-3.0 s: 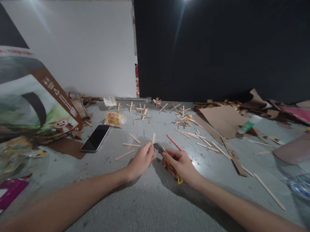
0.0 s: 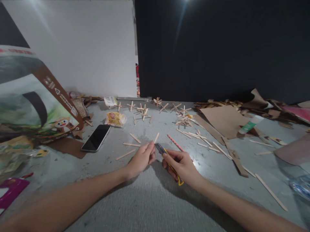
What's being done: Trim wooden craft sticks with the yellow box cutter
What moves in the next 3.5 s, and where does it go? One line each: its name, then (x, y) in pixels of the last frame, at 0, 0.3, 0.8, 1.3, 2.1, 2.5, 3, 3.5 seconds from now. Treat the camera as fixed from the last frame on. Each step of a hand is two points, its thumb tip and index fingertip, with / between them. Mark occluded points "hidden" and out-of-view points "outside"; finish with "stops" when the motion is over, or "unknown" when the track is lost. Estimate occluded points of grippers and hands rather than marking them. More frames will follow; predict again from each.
left hand: (156, 140)/(153, 154) (156, 141)/(153, 153) (158, 144)/(155, 154) (159, 143)/(155, 154) (159, 147)/(154, 155) (159, 148)/(154, 156) stops

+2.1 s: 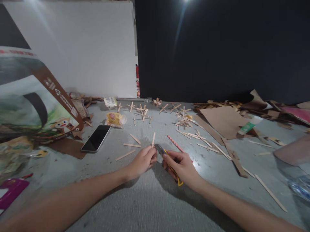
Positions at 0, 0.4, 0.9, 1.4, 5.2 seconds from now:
yellow box cutter: (169, 164) (169, 164) (169, 164) (168, 164) (164, 157)
wooden craft stick: (153, 142) (153, 143) (153, 143) (153, 144) (146, 138)
left hand: (159, 148)/(154, 156) (158, 149)/(154, 157) (158, 150)/(153, 157) (157, 151)/(153, 159) (151, 138)/(149, 149)
right hand: (162, 154)/(166, 167) (161, 154)/(166, 167) (161, 154)/(166, 167) (161, 155)/(166, 168) (169, 147)/(168, 138)

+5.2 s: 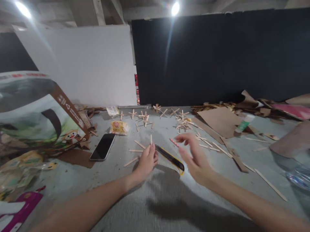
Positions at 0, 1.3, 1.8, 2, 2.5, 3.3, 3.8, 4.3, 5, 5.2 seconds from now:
left hand: (156, 143)/(155, 153) (163, 147)/(159, 144) (163, 149)/(158, 144) (164, 150)/(158, 143) (161, 150)/(159, 141) (158, 143)/(157, 155) (158, 142)/(155, 154) (157, 143)/(154, 156) (158, 141)/(152, 154) (158, 141)/(152, 154)
right hand: (174, 149)/(173, 141) (172, 158)/(165, 149) (172, 159)/(164, 151) (172, 160)/(163, 151) (172, 159)/(165, 151) (171, 158)/(164, 150) (171, 157)/(164, 150) (171, 158)/(164, 151) (171, 155)/(163, 150) (171, 155)/(163, 150)

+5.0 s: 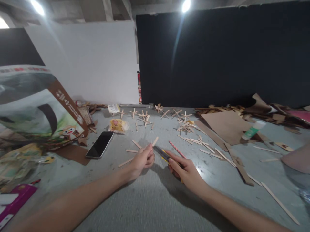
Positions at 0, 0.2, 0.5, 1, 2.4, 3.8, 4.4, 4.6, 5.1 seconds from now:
left hand: (154, 143)/(148, 155) (155, 143)/(148, 156) (156, 143)/(148, 155) (155, 143)/(148, 156) (155, 145)/(155, 153) (155, 146)/(153, 151) (153, 145)/(150, 153) (153, 144)/(151, 156) (155, 146)/(155, 146)

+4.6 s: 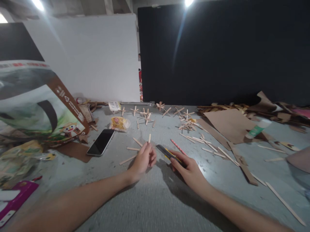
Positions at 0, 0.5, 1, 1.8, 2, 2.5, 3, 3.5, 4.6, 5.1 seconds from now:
yellow box cutter: (170, 157) (173, 155) (171, 158) (171, 160) (171, 161) (171, 163) (172, 164) (172, 166) (173, 167) (173, 160)
wooden craft stick: (149, 141) (150, 142) (154, 143) (154, 144) (154, 145) (155, 147) (157, 146) (157, 147) (158, 147) (157, 145)
left hand: (155, 142)/(153, 154) (157, 144)/(157, 144) (159, 146)/(160, 143) (160, 150)/(159, 143) (159, 151)/(160, 145) (160, 154)/(160, 144) (159, 155)/(161, 143) (159, 155)/(161, 144) (159, 156)/(161, 143) (162, 156)/(160, 138)
right hand: (170, 158)/(164, 154) (172, 158)/(168, 149) (170, 160)/(164, 151) (171, 163)/(163, 151) (171, 164)/(162, 152) (171, 168)/(163, 153) (171, 169)/(163, 154) (172, 171)/(163, 155) (173, 172)/(164, 156) (171, 163)/(166, 150)

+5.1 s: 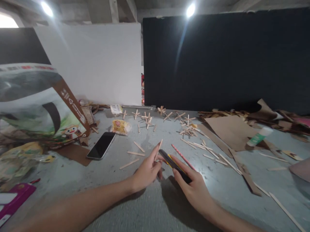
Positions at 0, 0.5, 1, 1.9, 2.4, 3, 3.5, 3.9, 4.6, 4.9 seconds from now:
left hand: (163, 161)/(161, 142) (160, 160)/(162, 146) (160, 164)/(163, 146) (161, 168)/(164, 146) (161, 167)/(164, 147) (161, 168)/(163, 147) (161, 168)/(164, 146) (162, 158)/(161, 147) (159, 153)/(159, 144) (158, 153)/(158, 145)

